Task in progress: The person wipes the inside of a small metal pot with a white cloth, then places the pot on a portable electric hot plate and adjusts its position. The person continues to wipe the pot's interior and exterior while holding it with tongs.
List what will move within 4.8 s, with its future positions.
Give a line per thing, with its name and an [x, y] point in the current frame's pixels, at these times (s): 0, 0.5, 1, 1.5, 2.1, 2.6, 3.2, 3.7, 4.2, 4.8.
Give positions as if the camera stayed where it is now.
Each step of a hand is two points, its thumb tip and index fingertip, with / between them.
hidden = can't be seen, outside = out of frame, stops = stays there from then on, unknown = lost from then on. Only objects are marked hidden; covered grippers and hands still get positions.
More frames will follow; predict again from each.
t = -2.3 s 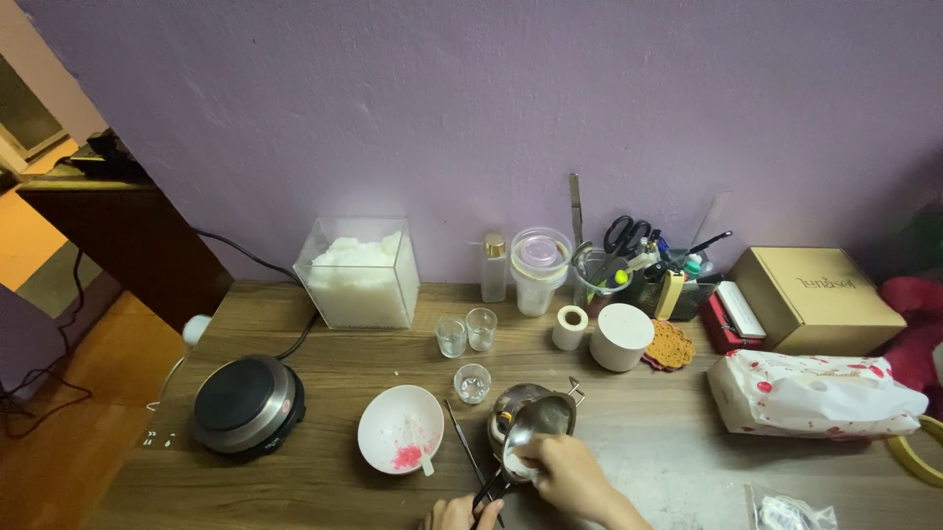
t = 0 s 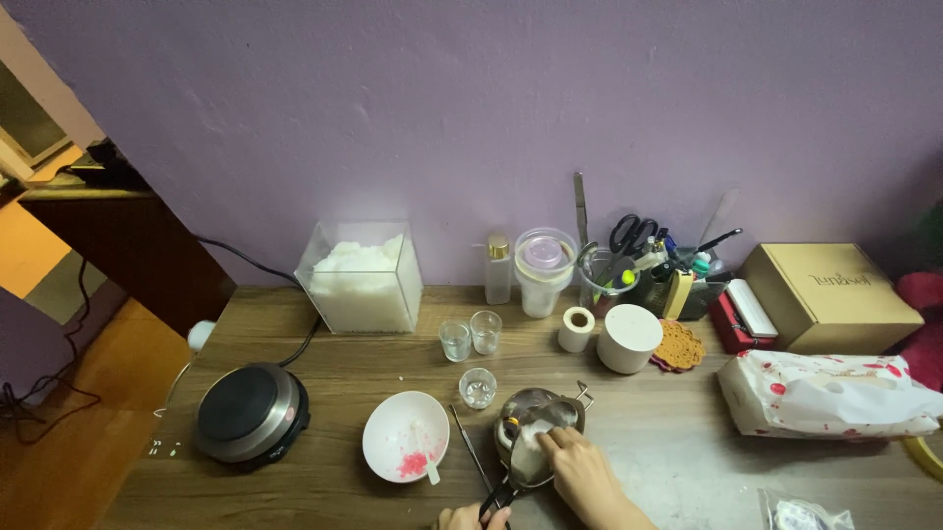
small steel pot with black handle: [536, 430] [536, 435] [538, 433] [540, 432] [539, 432] [540, 433] [535, 440] [541, 437] [542, 437] [517, 425]
crumpled white tissue: [539, 445] [553, 429] [536, 474] [528, 484] [523, 487] [551, 450] [551, 414] [544, 434] [540, 463] [589, 444]
right hand: [563, 462]/[541, 441] [575, 463]/[547, 431] [557, 493]/[536, 474] [537, 498]/[526, 480] [521, 491]/[523, 487] [555, 452]/[542, 446] [571, 437]/[552, 418] [562, 455]/[545, 429] [551, 466]/[547, 455] [593, 442]/[594, 432]

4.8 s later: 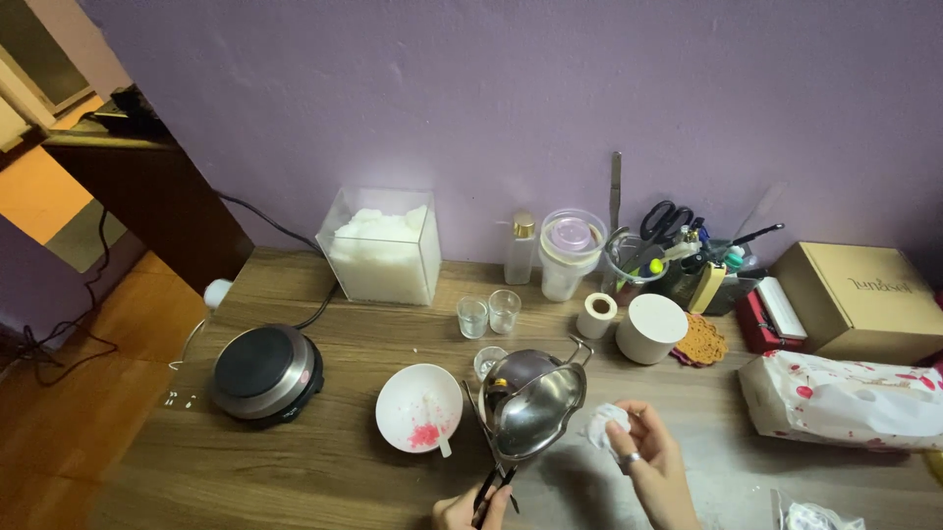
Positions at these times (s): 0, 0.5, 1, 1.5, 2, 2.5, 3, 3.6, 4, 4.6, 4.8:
small steel pot with black handle: [532, 403] [545, 417] [550, 417] [551, 415] [554, 415] [525, 392] [485, 392] [293, 381] [272, 361] [286, 337] [283, 332]
crumpled white tissue: [606, 428] [552, 397] [559, 406] [546, 434] [543, 447] [642, 450] [536, 482] [365, 486] [322, 455] [345, 416] [340, 420]
left hand: [507, 486]/[500, 503] [519, 495]/[509, 515] [521, 497]/[508, 509] [521, 498]/[509, 508] [522, 497]/[510, 509] [505, 478]/[509, 503] [456, 486]/[450, 503] [310, 478]/[340, 474] [289, 439]/[323, 435] [314, 408]/[350, 396] [310, 413]/[346, 398]
right hand: [611, 427]/[612, 417] [588, 426]/[565, 399] [576, 430]/[561, 405] [557, 445]/[546, 429] [548, 451]/[540, 444] [651, 449]/[638, 450] [552, 473]/[543, 470] [343, 488]/[347, 463] [303, 450]/[290, 441] [327, 407]/[322, 403] [318, 411]/[311, 407]

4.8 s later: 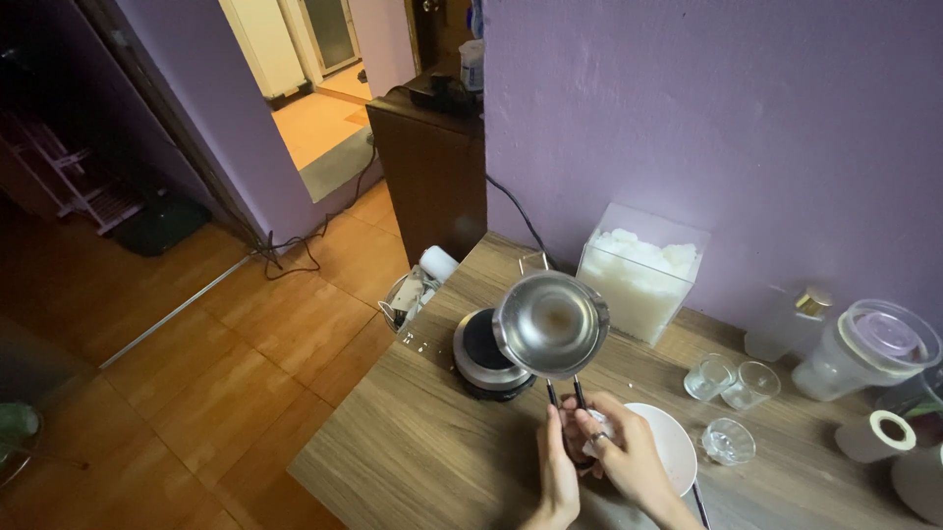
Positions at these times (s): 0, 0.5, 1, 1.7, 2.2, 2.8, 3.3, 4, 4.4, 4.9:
small steel pot with black handle: [551, 325] [538, 323] [518, 333] [504, 343] [518, 336] [516, 336] [505, 342] stops
crumpled white tissue: [595, 433] [551, 452] [533, 450] [515, 449] [509, 461] [512, 481] [525, 452] [529, 454] [528, 455] [522, 450]
left hand: [551, 409]/[584, 409] [543, 438]/[548, 427] [518, 441]/[520, 417] [485, 423]/[489, 410] [485, 386]/[483, 383] [489, 378]/[483, 370] [499, 358]/[487, 354] [474, 356]/[472, 354] [480, 358]/[475, 355] [482, 364]/[475, 359]
right hand: [577, 415]/[565, 407] [537, 430]/[516, 411] [517, 424]/[495, 394] [496, 419]/[498, 449] [497, 423]/[492, 449] [497, 451]/[487, 462] [505, 435]/[498, 458] [534, 451]/[522, 447] [535, 448]/[520, 451] [528, 453]/[516, 448]

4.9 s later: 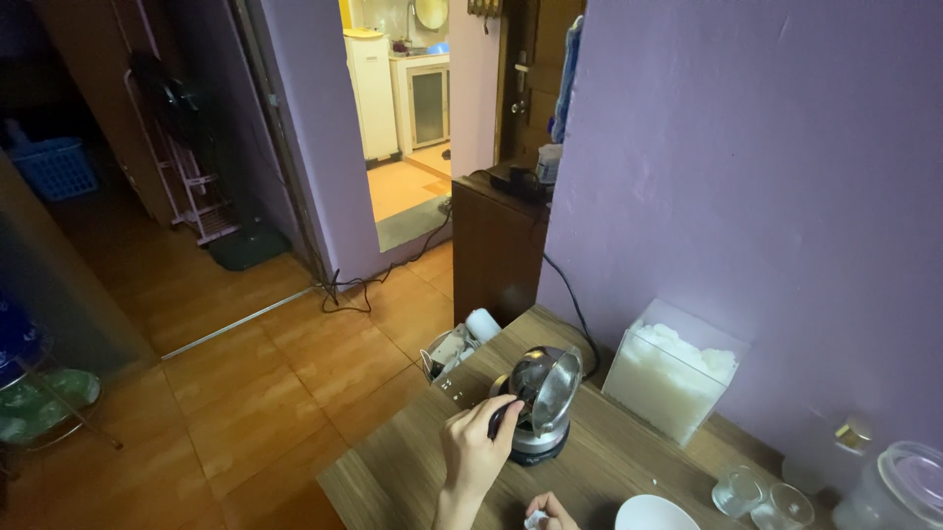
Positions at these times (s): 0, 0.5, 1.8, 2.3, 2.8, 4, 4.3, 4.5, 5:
left hand: [519, 404]/[513, 399] [500, 403]/[499, 397] [512, 430]/[507, 421] [523, 428]/[516, 422] [524, 412]/[524, 400] [517, 380]/[527, 381] [529, 382]/[536, 385] stops

